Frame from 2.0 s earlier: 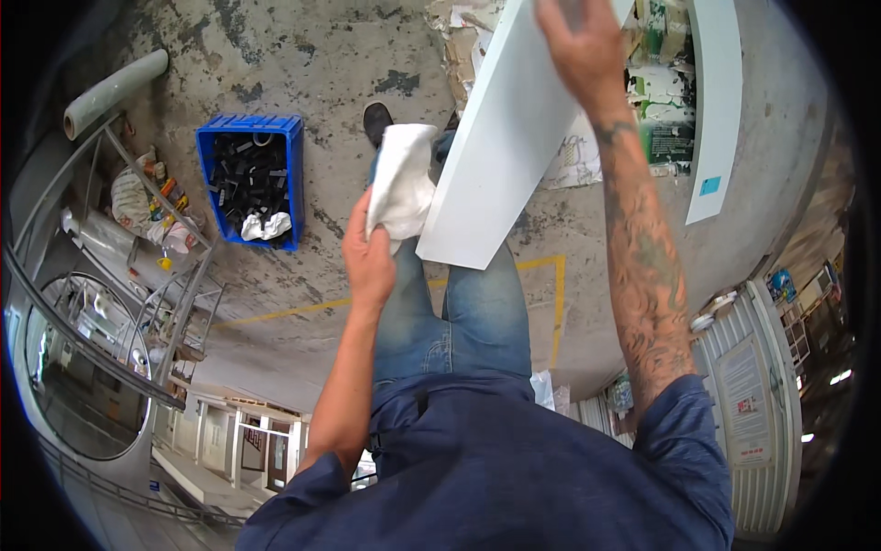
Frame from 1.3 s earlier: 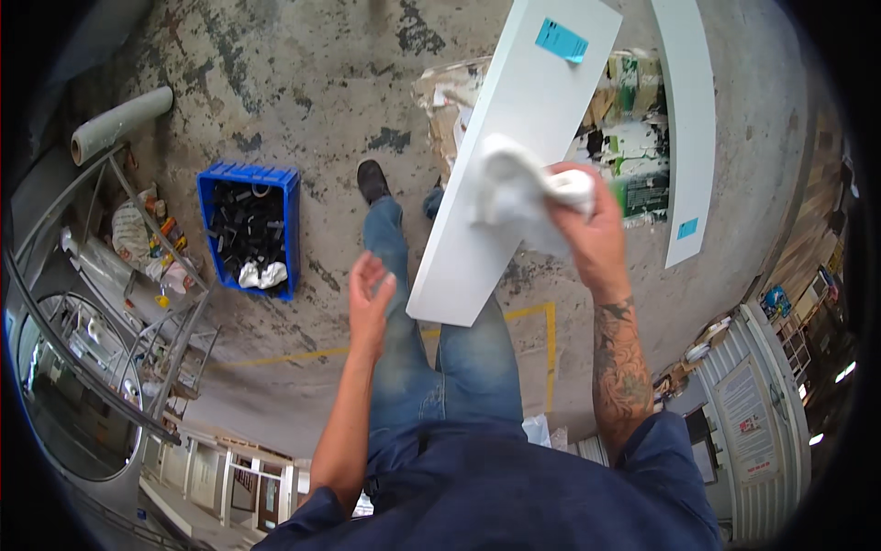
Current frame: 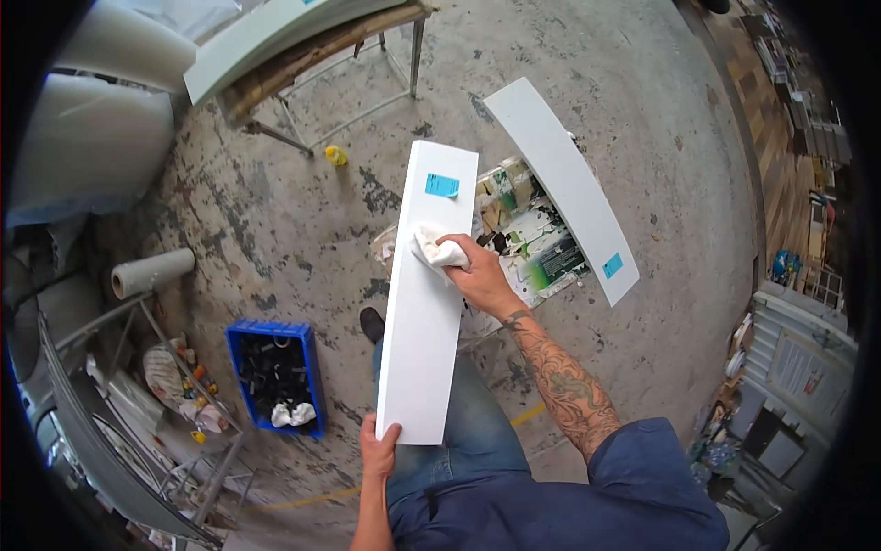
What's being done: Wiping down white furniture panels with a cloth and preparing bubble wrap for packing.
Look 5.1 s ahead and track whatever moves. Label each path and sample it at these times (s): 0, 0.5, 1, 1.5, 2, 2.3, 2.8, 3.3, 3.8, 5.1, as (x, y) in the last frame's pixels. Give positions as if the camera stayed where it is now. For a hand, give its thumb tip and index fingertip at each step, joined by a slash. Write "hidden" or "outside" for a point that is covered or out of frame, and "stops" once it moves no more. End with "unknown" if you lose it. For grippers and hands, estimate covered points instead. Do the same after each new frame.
white cloth: (438, 251) (451, 298) (480, 324) (252, 448) (279, 368) (376, 305) (353, 358) (373, 367) (366, 363) (372, 369)
curved white panel with blue label: (428, 287) (421, 342) (389, 410) (351, 420) (356, 426) (391, 441) (409, 479) (401, 464) (402, 453) (462, 355)
left hand: (398, 424)/(388, 417) (356, 466)/(342, 455) (311, 460)/(296, 442) (321, 472)/(302, 416) (315, 481)/(288, 412) (317, 492)/(300, 431) (364, 529)/(326, 449) (385, 506)/(314, 442) (346, 482)/(313, 447) (322, 478)/(301, 451)
right hand: (448, 265)/(442, 244) (460, 291)/(460, 273) (485, 323)/(489, 297) (308, 486)/(264, 473) (285, 426)/(276, 389) (358, 345)/(355, 315) (340, 399)/(323, 372) (385, 394)/(363, 364) (370, 409)/(348, 368) (346, 423)/(340, 396)

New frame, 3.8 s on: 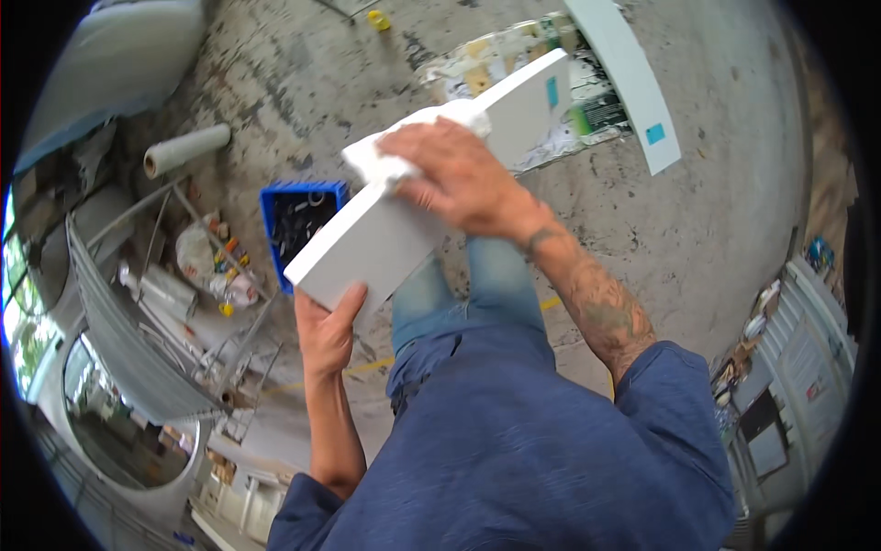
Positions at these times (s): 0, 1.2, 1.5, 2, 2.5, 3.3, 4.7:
white cloth: (406, 138) (411, 157) (548, 61) (489, 103) (558, 71) (497, 103) (523, 81)
curved white panel with blue label: (434, 186) (459, 171) (452, 176) (452, 177) (469, 161) (461, 158) (478, 156)
left hand: (366, 289)/(336, 249) (342, 296)/(324, 268) (344, 298)/(326, 270) (335, 276)/(317, 260) (329, 236)/(318, 225) (346, 219)/(335, 207) (339, 222)/(327, 210)
right hand: (404, 188)/(387, 144) (376, 207)/(374, 179) (521, 79)/(524, 74) (449, 139)/(448, 114) (527, 83)/(535, 70) (469, 119)/(478, 103) (498, 112)/(499, 86)

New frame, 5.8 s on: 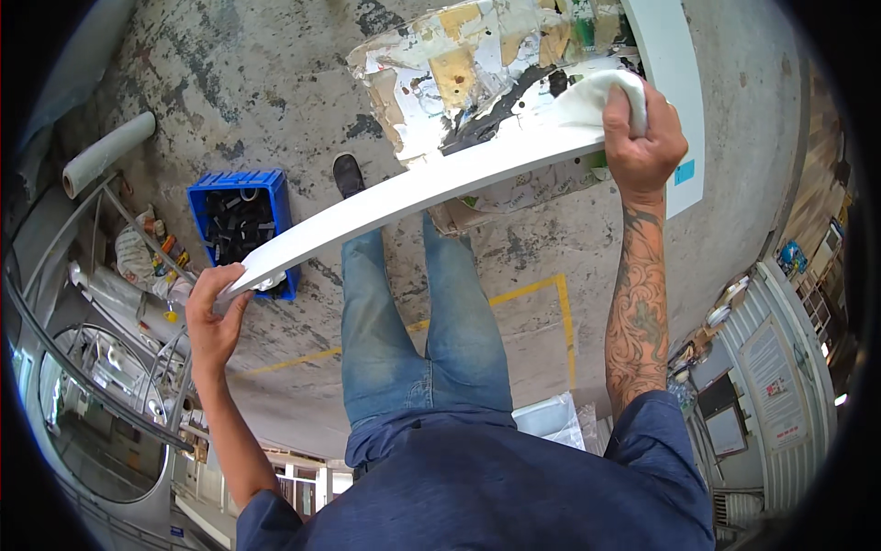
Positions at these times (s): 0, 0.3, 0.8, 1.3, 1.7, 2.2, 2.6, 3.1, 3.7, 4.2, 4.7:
white cloth: (599, 101) (611, 101) (614, 101) (629, 113) (641, 139) (446, 190) (365, 257) (597, 207) (547, 308) (456, 279) (604, 150)
curved white panel with blue label: (434, 186) (449, 172) (453, 178) (434, 191) (398, 216) (436, 202) (441, 201) (438, 208) (423, 215) (443, 224) (429, 223)
left hand: (244, 293)/(238, 271) (297, 275)/(314, 228) (481, 192)/(550, 149) (209, 256)/(231, 255) (213, 254)/(232, 226) (245, 258)/(270, 246) (247, 278)/(275, 260) (253, 303)/(276, 287) (250, 309)/(272, 279) (279, 292)/(293, 284) (282, 292)/(294, 292)
right hand: (611, 92)/(623, 78) (629, 92)/(639, 78) (635, 98)/(643, 79) (660, 116)/(666, 97) (662, 164)/(668, 149) (430, 244)/(429, 215) (322, 333)/(318, 286) (636, 233)/(625, 176) (580, 314)/(578, 242) (487, 271)/(582, 279) (657, 160)/(641, 151)

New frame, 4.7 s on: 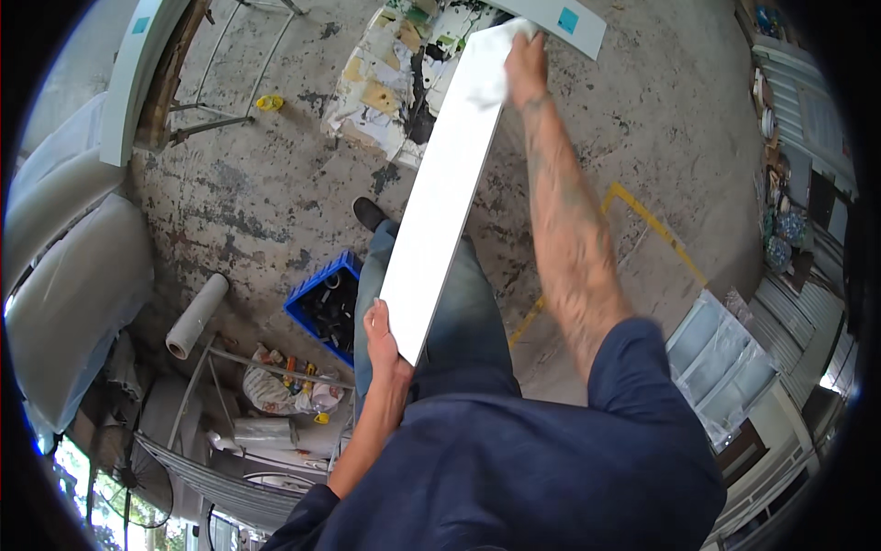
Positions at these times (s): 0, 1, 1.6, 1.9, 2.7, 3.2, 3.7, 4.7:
white cloth: (491, 62) (449, 113) (524, 25) (445, 29) (381, 145) (343, 94) outside (574, 96)
curved white panel with blue label: (443, 196) (449, 192) (433, 186) (426, 185) (423, 178) (379, 153) (375, 140) (432, 118)
left hand: (378, 304)/(388, 304) (409, 317)/(425, 324) (386, 318)/(398, 317) (384, 317)/(395, 304) (387, 324)/(410, 301) (308, 258)/(321, 253) (293, 264)/(305, 256) (286, 249)/(297, 239)
right hand: (518, 34)/(515, 39) (473, 77)/(493, 37) (544, 7)/outside (462, 59)/(440, 46) (418, 140)/(405, 125) (361, 80)/(351, 72) outside (562, 49)/(558, 35)

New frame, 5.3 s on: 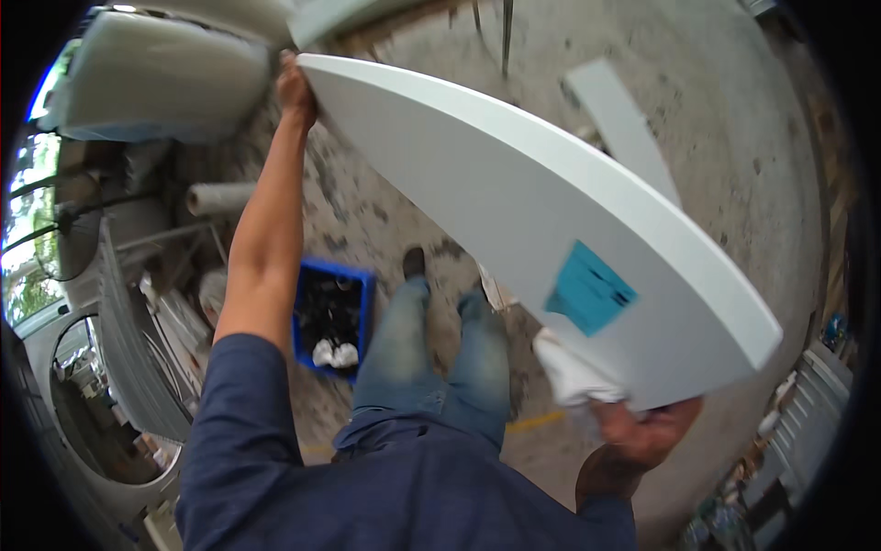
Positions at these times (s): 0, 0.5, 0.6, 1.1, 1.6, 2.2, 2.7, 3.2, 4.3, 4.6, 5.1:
white cloth: (578, 372) hidden hidden hidden hidden (563, 321) (607, 322) (658, 327) (620, 403) (508, 320) (435, 298)
curved white panel with blue label: (523, 207) (420, 221) (308, 222) (169, 241) (204, 51) (478, 231) (515, 239) (536, 249) (428, 167) outside outside

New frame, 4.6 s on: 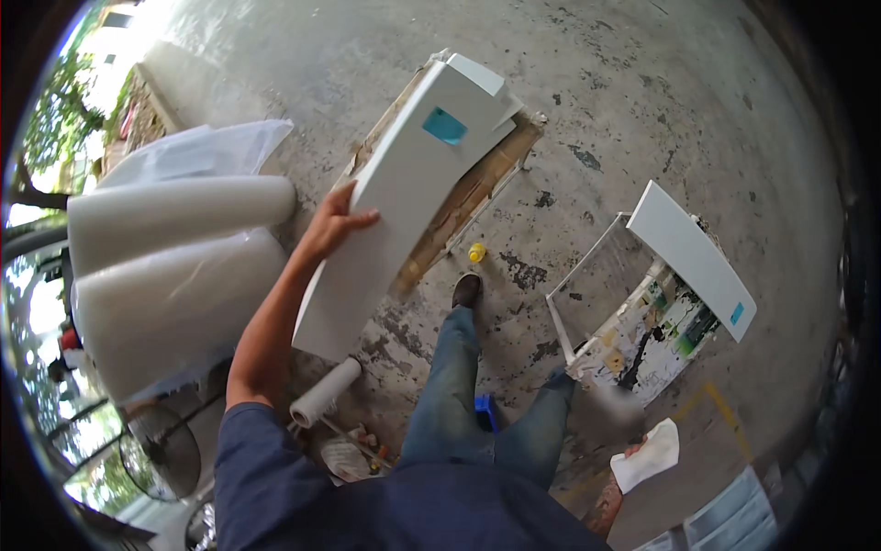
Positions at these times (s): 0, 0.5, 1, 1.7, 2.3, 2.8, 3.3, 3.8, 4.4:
white cloth: (647, 456) (592, 456) (529, 441) (615, 360) (625, 369) (625, 375) (621, 379) (638, 441) (616, 390)
curved white panel with blue label: (390, 207) (390, 159) stops
yellow plastic bottle: (476, 253) (476, 253) (476, 253) (569, 397) (593, 413) (587, 411) (539, 367) (476, 226) (514, 240)
left hand: (380, 216)/(380, 192) (368, 202)/(375, 188) (473, 268)/(457, 242) (586, 408)/(585, 385) (616, 406)/(602, 404) (609, 405)/(598, 404) (552, 385)/(551, 352) (483, 233)/(475, 217) (528, 221)/(521, 207)
right hand: (672, 403)/(673, 403) (608, 434)/(613, 428) (531, 448)/(543, 436) (620, 377)/(622, 363) (636, 386)/(627, 376) (636, 392)/(630, 383) (637, 398)/(636, 392) (639, 440)/(646, 437) (632, 404)/(632, 396)

